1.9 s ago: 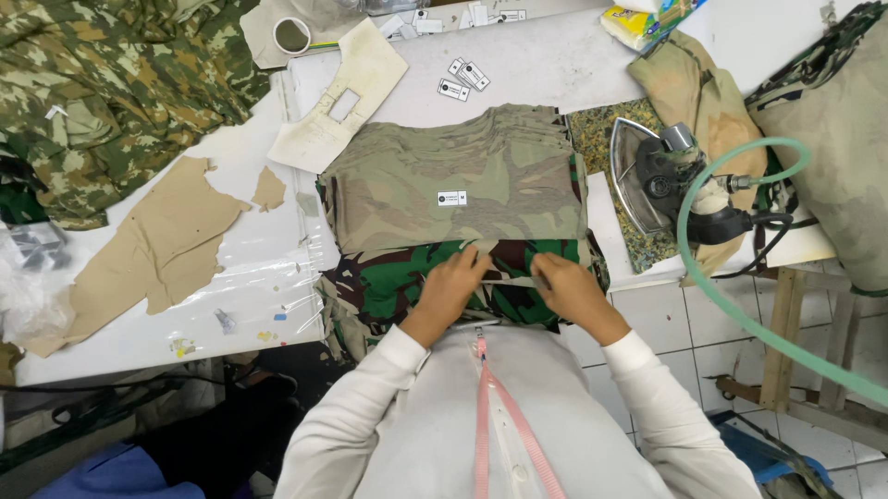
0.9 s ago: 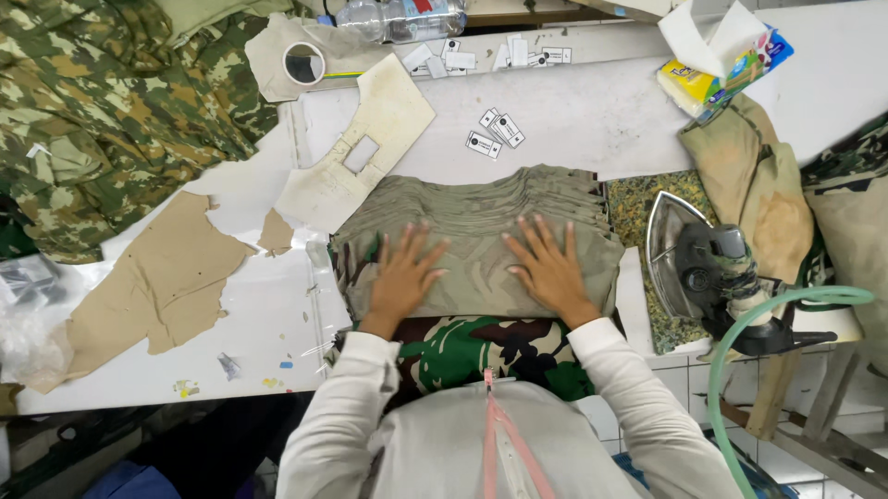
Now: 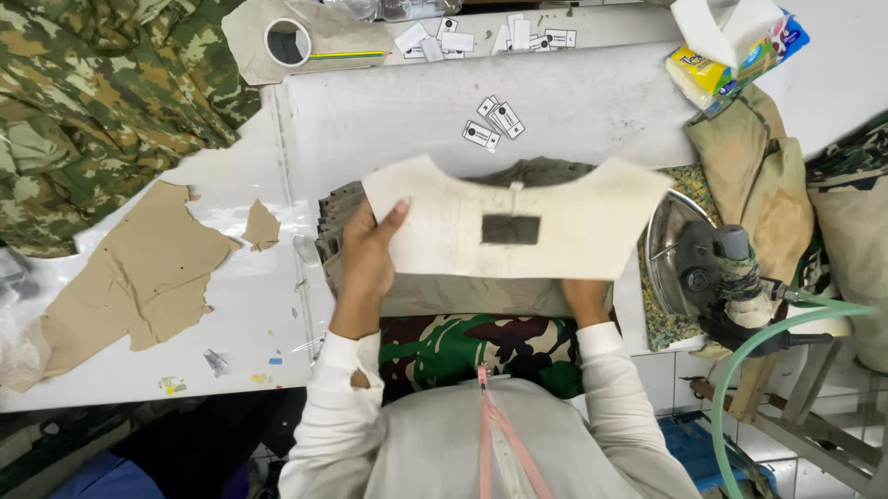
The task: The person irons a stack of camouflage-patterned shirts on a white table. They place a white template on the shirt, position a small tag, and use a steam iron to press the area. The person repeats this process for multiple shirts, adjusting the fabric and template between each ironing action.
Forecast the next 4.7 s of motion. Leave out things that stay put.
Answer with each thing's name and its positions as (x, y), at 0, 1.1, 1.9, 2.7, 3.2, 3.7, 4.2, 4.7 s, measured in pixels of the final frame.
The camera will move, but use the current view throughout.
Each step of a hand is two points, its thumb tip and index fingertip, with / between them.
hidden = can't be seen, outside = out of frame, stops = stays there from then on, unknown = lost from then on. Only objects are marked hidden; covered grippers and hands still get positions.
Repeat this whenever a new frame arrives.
white neckline template with window: (511, 229) (471, 264) stops
small white tag: (508, 121) (508, 121) (508, 121) (508, 121) (508, 121) (508, 121) (508, 121) (496, 107)
left hand: (402, 204)/(398, 194) (437, 286)/(423, 241) (403, 261)/(391, 226) (439, 283)/(433, 241) (441, 285)/(434, 243) stops
right hand: (570, 247)/(575, 230) (522, 261)/(532, 233) (521, 261)/(534, 231) (522, 260)/(535, 230) (524, 261)/(537, 230) (524, 260)/(537, 232) (486, 154)/(496, 133) (495, 151)/(508, 131)

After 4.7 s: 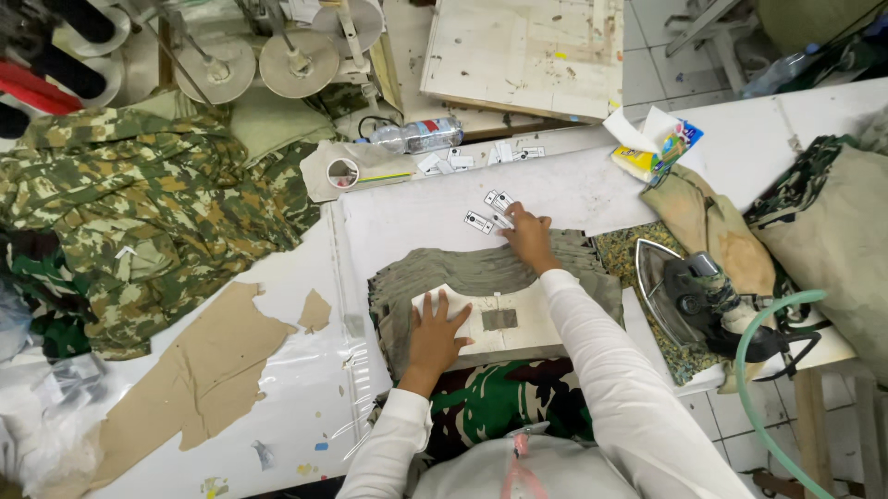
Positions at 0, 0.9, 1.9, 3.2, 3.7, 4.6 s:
white neckline template with window: (498, 319) (498, 319) (498, 319) (498, 319) (498, 319) (465, 324)
steam iron with green hose: (690, 295) (690, 295) (690, 295) (693, 298) (558, 310) (523, 326)
small white tag: (499, 202) (536, 304) (500, 325) stops
left hand: (472, 340)/(470, 307) (473, 345)/(477, 316) (482, 352)/(483, 316) (482, 352)/(487, 327) (482, 351)/(488, 325) (450, 329)/(417, 310)
right hand: (504, 233)/(511, 217) (538, 308)/(545, 305) (498, 322)/(498, 312) (686, 288)/(708, 258) (562, 311)/(560, 279) (506, 313)/(515, 296)

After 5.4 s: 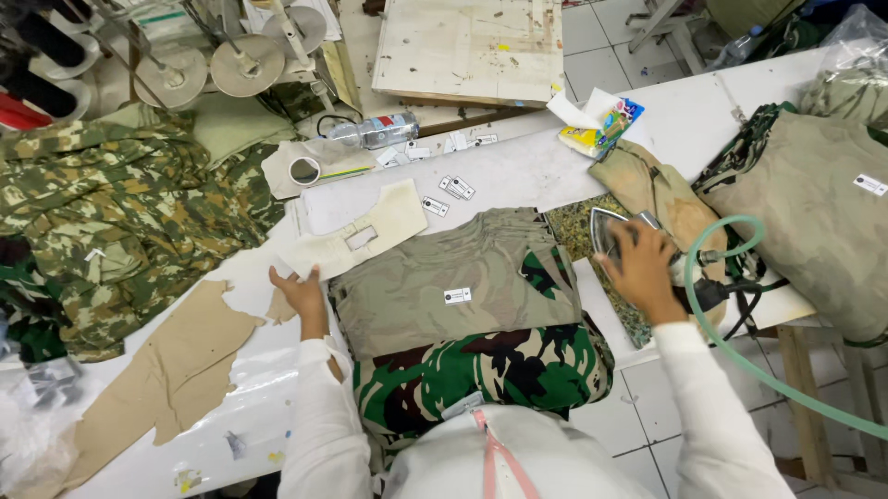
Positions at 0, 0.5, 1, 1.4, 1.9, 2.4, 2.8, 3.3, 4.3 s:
left hand: (317, 270)/(272, 269) (440, 421)/(455, 401) (413, 417)/(419, 417) (409, 422)/(426, 406) (423, 434)/(427, 406) (402, 413)/(421, 398) (432, 423)/(427, 407) (432, 403)/(420, 394) (384, 396)/(412, 391)
right hand: (595, 265)/(610, 234) (538, 393)/(539, 394) (553, 395)/(537, 394) (565, 388)/(559, 388) (572, 394)/(567, 395) (569, 392)/(571, 394) (569, 378)/(566, 381) (551, 376)/(552, 378) (565, 395)/(561, 374)

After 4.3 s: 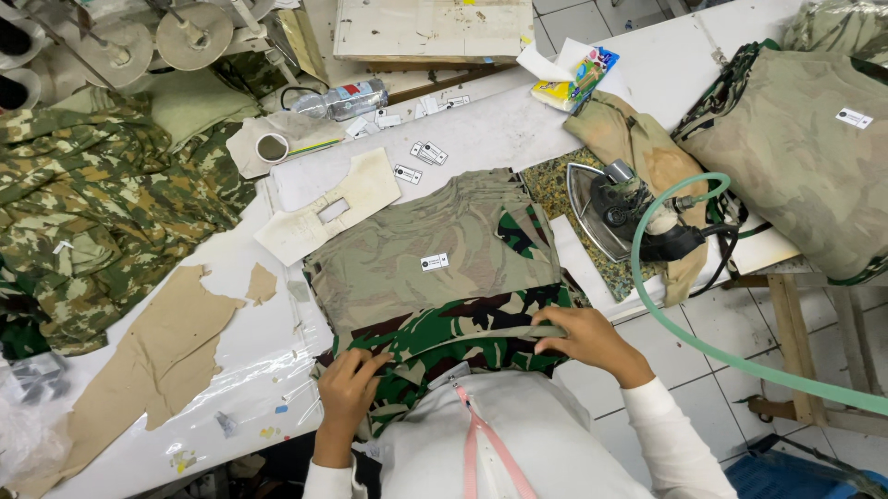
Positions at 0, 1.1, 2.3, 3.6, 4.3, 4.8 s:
white neckline template with window: (333, 211) (333, 211) (333, 211) (323, 197) (422, 255) (426, 260)
camouflage shirt panel: (452, 330) (431, 259) (431, 255) (421, 256) stops
left hand: (360, 361)/(387, 354) (434, 266)/(422, 240) (488, 294)/(497, 282) (277, 216)/(260, 205) (388, 271)/(378, 247) (405, 282)/(384, 254)
right hand: (543, 348)/(539, 328) (450, 257)/(446, 227) (498, 213)/(501, 201) (464, 232)/(458, 206) (462, 247)/(462, 221) (459, 250)/(469, 226)

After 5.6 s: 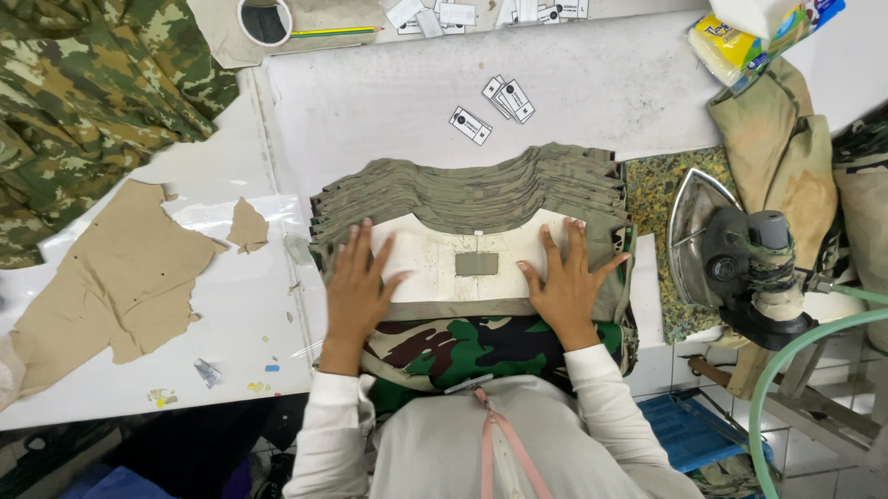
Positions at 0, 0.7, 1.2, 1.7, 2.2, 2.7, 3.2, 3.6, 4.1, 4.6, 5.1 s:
small white tag: (470, 125) (470, 125) (470, 125) (470, 125) (470, 125) (470, 125) (465, 125) (457, 132) (467, 203) (482, 268) (482, 270)
left hand: (407, 273)/(395, 231) (419, 275)/(406, 237) (357, 235)/(360, 240) (437, 275)/(429, 236) (449, 294)/(440, 244) (449, 293)/(444, 245) (448, 297)/(444, 247) (447, 296)/(443, 247) (448, 295)/(441, 246) (450, 300)/(467, 271) (450, 301)/(466, 273)
right hand: (520, 258)/(543, 228) (522, 260)/(543, 228) (523, 260)/(545, 229) (524, 259)/(545, 228) (525, 258)/(545, 228) (526, 258)/(546, 229) (471, 144)/(484, 127) (469, 137)/(467, 125) (474, 199)/(472, 199) (491, 263)/(502, 248) (490, 266)/(508, 254)

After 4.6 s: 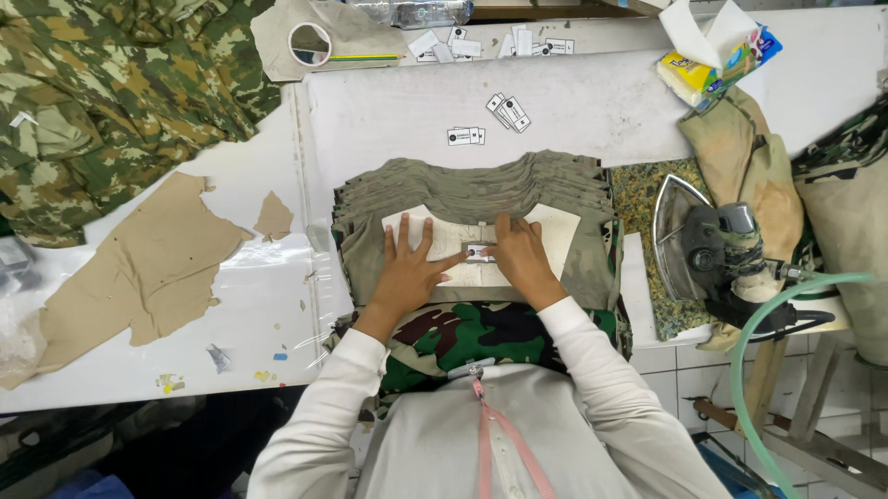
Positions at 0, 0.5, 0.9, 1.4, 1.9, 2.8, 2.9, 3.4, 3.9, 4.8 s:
white neckline template with window: (480, 252) (480, 252) (480, 252) (480, 252) (480, 252) (357, 164) (355, 160) (352, 168) stops
steam iron with green hose: (709, 249) (709, 249) (702, 247) (555, 240) (501, 251) (517, 254) (567, 242) (696, 251) stops
left hand: (451, 278)/(467, 253) (451, 279)/(465, 255) (447, 275)/(466, 252) (450, 279)/(462, 252) (447, 276)/(443, 236) (296, 216)/(250, 207) (294, 210)/(245, 202) (420, 378)/(422, 371) (417, 344)/(413, 349) (421, 324)/(436, 333)
right hand: (488, 251)/(499, 235) (487, 252)/(504, 239) (707, 234)/(745, 199) (567, 243)/(582, 216) (487, 254)/(499, 227) (508, 250)/(528, 228) (554, 234)/(579, 217) (627, 290)/(652, 258) (527, 385)/(538, 360) (534, 337)/(525, 319)

